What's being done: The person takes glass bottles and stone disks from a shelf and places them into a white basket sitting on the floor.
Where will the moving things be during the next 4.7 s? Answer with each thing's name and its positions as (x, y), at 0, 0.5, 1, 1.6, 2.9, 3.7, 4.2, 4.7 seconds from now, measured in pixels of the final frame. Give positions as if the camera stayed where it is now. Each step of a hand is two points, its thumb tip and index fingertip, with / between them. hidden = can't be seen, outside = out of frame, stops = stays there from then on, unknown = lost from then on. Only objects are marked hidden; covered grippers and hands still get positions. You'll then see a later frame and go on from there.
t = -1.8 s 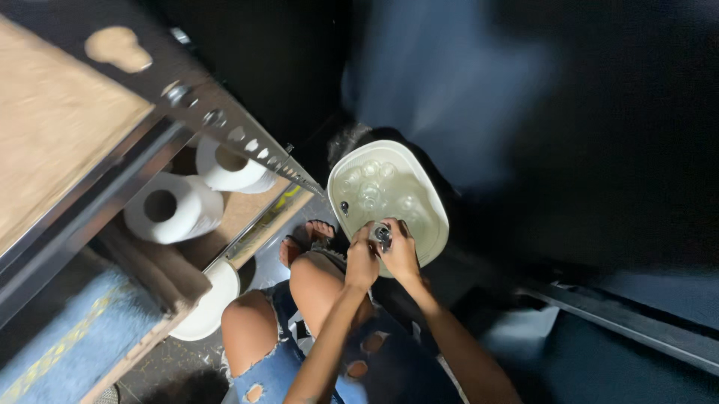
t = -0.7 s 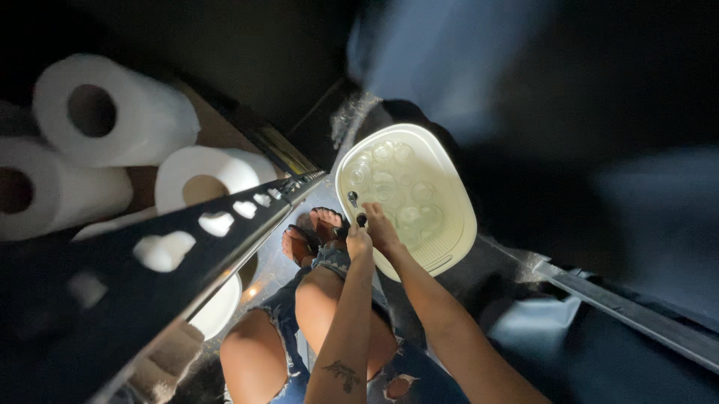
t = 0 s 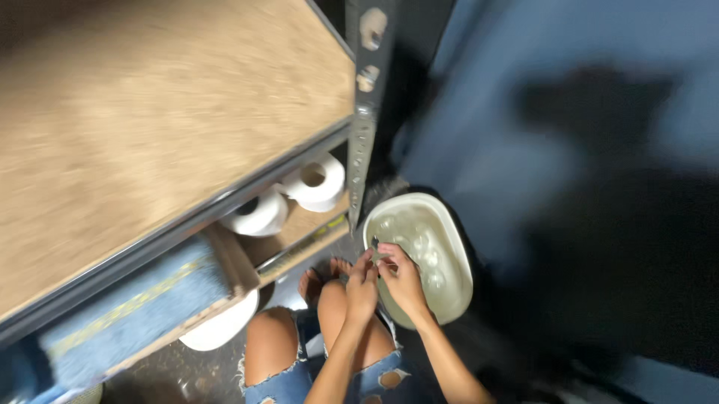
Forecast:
clear glass bottle with black pump: hidden outside outside outside (415, 269) (395, 283) hidden hidden
left hand: (373, 266)/(372, 249) (218, 258)/(189, 175) outside outside (417, 279)/(413, 253) (404, 289)/(390, 288) (396, 281)/(392, 280) (398, 294)/(394, 283)
right hand: (379, 262)/(378, 247) (258, 209)/(261, 140) outside outside (417, 276)/(425, 264) (396, 290)/(395, 278) (385, 285)/(387, 272) (388, 280)/(391, 262)

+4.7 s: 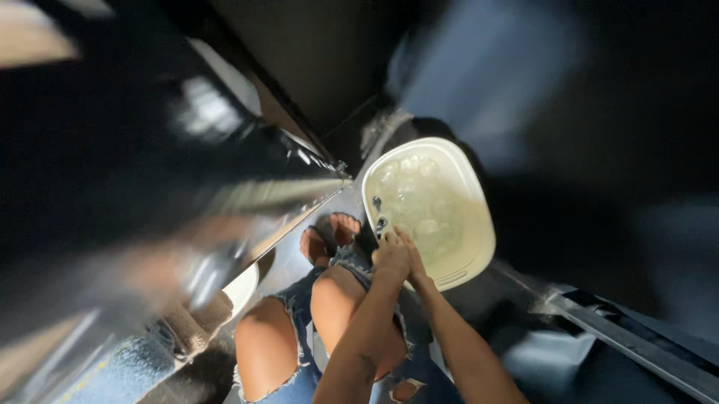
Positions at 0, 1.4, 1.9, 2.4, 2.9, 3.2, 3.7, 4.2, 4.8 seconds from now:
white perforated plastic basket: (428, 213) (428, 213) (428, 213) (428, 213) (428, 213) (412, 206) (417, 206) (422, 195) (433, 201)
left hand: (402, 252)/(396, 238) outside unknown
right hand: (388, 244)/(390, 223) outside outside outside (456, 244)/(474, 239) (438, 254)/(444, 251) (432, 267)/(437, 259) (440, 257)/(440, 259) (464, 264)/(462, 262)

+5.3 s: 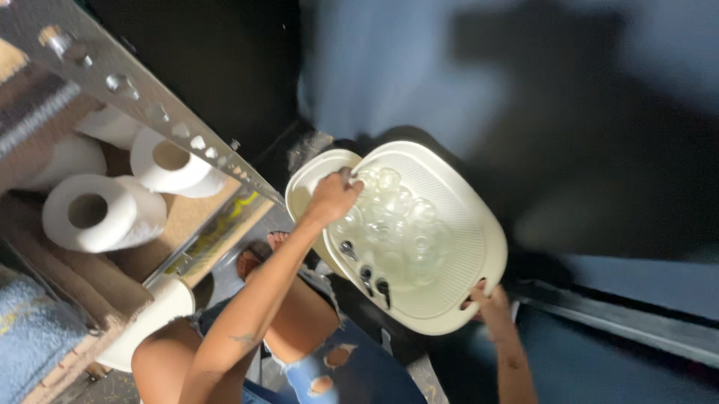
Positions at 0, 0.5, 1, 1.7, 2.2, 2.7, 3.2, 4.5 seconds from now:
white perforated plastic basket: (413, 238) (479, 308) (448, 316) (445, 309) (439, 305) (419, 298) stops
white perforated plastic basket: (315, 185) (315, 185) (315, 185) (315, 185) (315, 185) (315, 185) (315, 185) (348, 203)
left hand: (360, 183)/(355, 181) (417, 267)/(410, 260) (402, 284)/(396, 276) (386, 292)/(375, 277) (391, 303)/(388, 291) (383, 299)/(381, 297) (370, 288)/(369, 290) (355, 270)/(353, 278)
right hand: (470, 291)/(474, 289) (529, 344)/(538, 340) (477, 370)/(489, 352) (478, 348)/(477, 345) (454, 344)/(460, 346) (426, 308)/(419, 306) (380, 266)/(373, 269) (383, 265)/(392, 261)

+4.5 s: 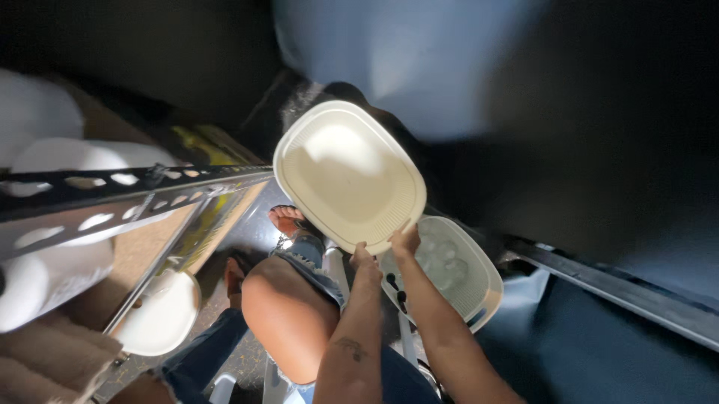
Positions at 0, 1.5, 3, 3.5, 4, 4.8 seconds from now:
white perforated plastic basket: (349, 177) (360, 174) outside outside stops
left hand: (365, 239)/(364, 246) outside/(242, 383) outside unknown
right hand: (397, 230)/(407, 225) (398, 232)/(391, 226) outside (590, 301)/(598, 278) (599, 333)/(578, 335) unknown

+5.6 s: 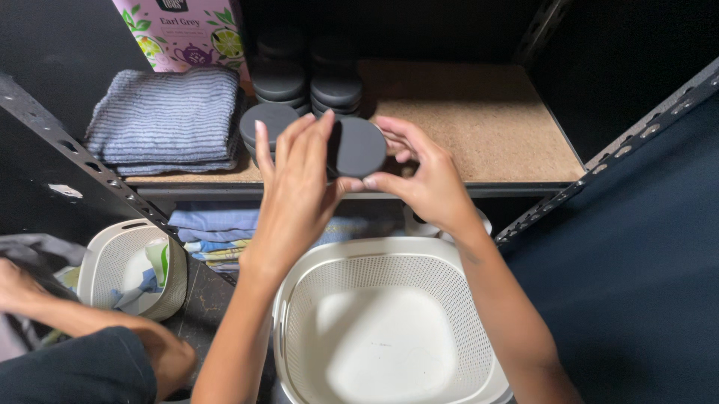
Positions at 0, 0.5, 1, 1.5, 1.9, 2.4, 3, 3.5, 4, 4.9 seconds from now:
dark gray round stone disk: (358, 147) (406, 267) (400, 301) (392, 313) stops
dark gray round stone disk: (338, 140) (338, 140) (338, 140) (338, 140) (338, 140) (338, 140) (338, 134) (368, 165) (407, 264) (394, 310)
left hand: (364, 189)/(329, 115) (396, 297)/(396, 245) (392, 321)/(391, 287) (382, 331)/(385, 290) (391, 289)/(380, 270) (350, 194)/(341, 164) (334, 171)/(312, 134) (367, 200)/(331, 151) (398, 298)/(392, 243) (384, 324)/(384, 291)
right hand: (363, 185)/(377, 119) (416, 295)/(413, 245) (411, 318)/(407, 288) (400, 326)/(397, 296) (387, 297)/(395, 282) (376, 185)/(381, 168) (333, 168)/(353, 116) (365, 205)/(385, 134) (408, 300)/(404, 238) (397, 326)/(393, 289)

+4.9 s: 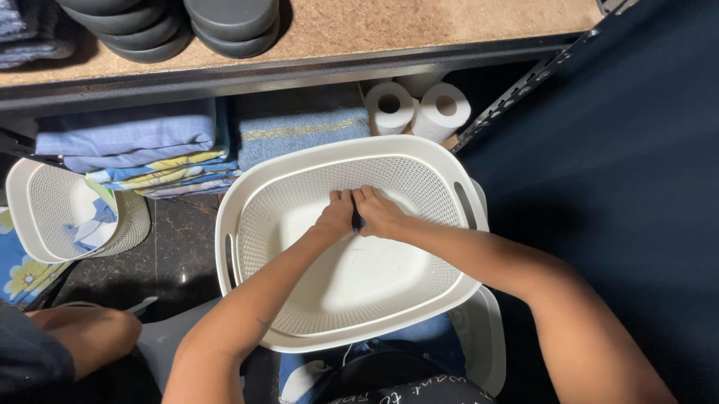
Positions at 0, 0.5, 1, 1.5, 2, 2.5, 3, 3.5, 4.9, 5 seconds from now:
dark gray round stone disk: (357, 218) (355, 213) (347, 231) stops
dark gray oval stone disk: (112, 4) (112, 4) (112, 4) (112, 4) outside outside (316, 131) (363, 195) (348, 229) (348, 229)
left hand: (350, 231)/(347, 197) (349, 232)/(342, 203) (337, 201)/(331, 185) (136, 55)/outside (117, 23)/outside (108, 15)/outside (321, 186)/(281, 98) (353, 224)/(346, 184) (236, 116)/(211, 72) (169, 78)/outside
right hand: (363, 232)/(357, 194) (362, 233)/(359, 197) (353, 233)/(358, 212) (199, 32)/outside (134, 27)/outside (138, 19)/outside (347, 174)/(328, 72) (373, 219)/(366, 173) (284, 133)/(285, 110) (231, 77)/(226, 40)

